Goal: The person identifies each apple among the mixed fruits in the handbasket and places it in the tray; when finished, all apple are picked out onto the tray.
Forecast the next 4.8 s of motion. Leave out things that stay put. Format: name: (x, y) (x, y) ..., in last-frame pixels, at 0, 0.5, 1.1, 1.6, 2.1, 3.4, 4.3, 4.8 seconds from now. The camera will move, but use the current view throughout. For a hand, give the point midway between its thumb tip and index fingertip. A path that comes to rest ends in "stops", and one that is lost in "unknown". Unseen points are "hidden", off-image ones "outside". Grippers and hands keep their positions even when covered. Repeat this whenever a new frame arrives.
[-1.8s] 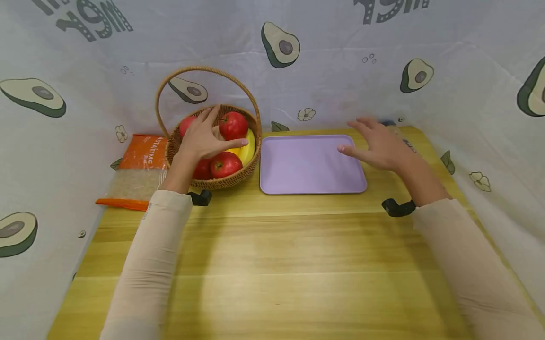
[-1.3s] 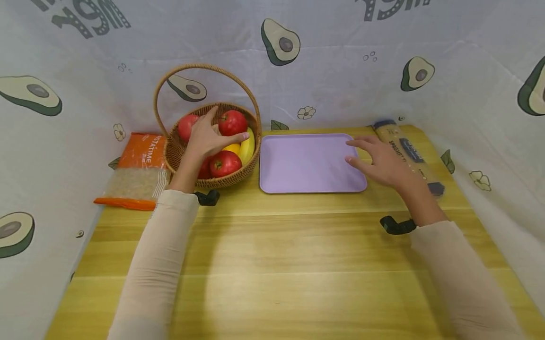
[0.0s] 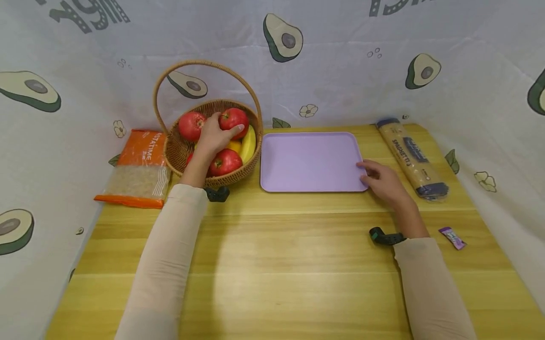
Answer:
red apple: (234, 122) (236, 126) (229, 121) (236, 126) (271, 134) (295, 138) stops
left hand: (239, 118) (244, 122) (240, 116) (248, 120) (282, 128) (305, 132) (302, 135) (306, 140)

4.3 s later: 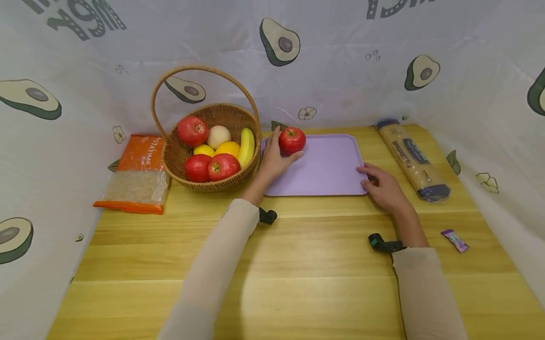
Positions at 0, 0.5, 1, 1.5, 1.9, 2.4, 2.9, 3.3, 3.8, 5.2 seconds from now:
red apple: (192, 131) (192, 131) (192, 131) (192, 131) (194, 131) (194, 130) (194, 129) (197, 132) (199, 133) (211, 133)
left hand: (301, 138) (304, 143) (253, 138) (210, 127) (205, 127) (204, 123) (205, 121) (201, 119) (206, 124) (223, 128)

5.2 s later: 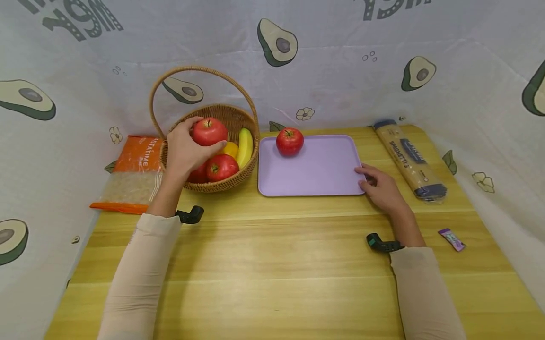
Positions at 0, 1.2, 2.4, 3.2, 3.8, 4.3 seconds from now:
red apple: (209, 134) (283, 141) (326, 142) stops
left hand: (220, 129) (297, 137) (337, 137) (337, 139) (326, 151) (292, 154)

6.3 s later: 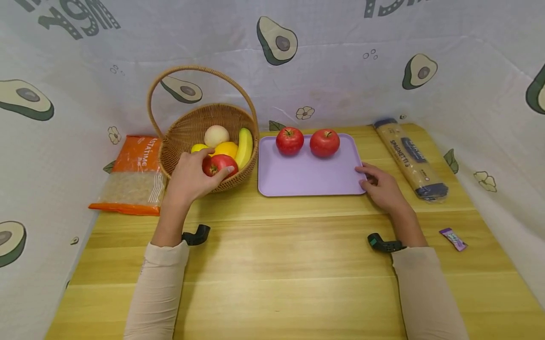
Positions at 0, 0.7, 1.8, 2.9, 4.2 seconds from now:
red apple: (221, 167) (222, 169) (217, 156) (225, 152) (289, 156)
left hand: (231, 160) (234, 165) (231, 151) (240, 145) (304, 150)

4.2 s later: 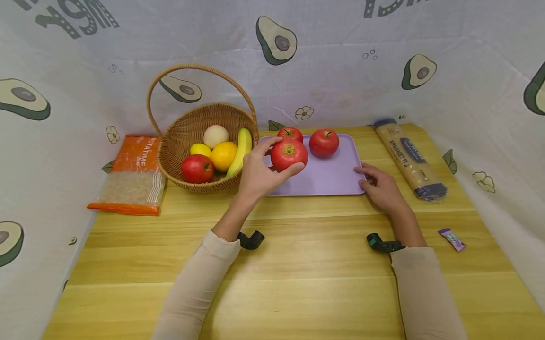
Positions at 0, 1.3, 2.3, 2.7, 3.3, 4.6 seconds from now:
red apple: (289, 156) (288, 167) stops
left hand: (303, 151) (300, 162) (282, 159) (243, 151) (217, 155) (225, 162)

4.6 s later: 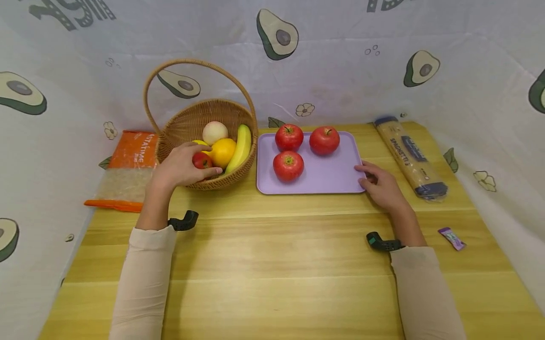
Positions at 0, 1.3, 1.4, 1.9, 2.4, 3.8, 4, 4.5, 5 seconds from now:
red apple: (200, 162) (200, 159) (200, 159) (201, 154) (213, 150) (311, 154) (322, 157) (333, 161) (333, 164)
left hand: (224, 159) (218, 161) (218, 159) (218, 152) (227, 144) (326, 147) (337, 151) (347, 153) (345, 158)

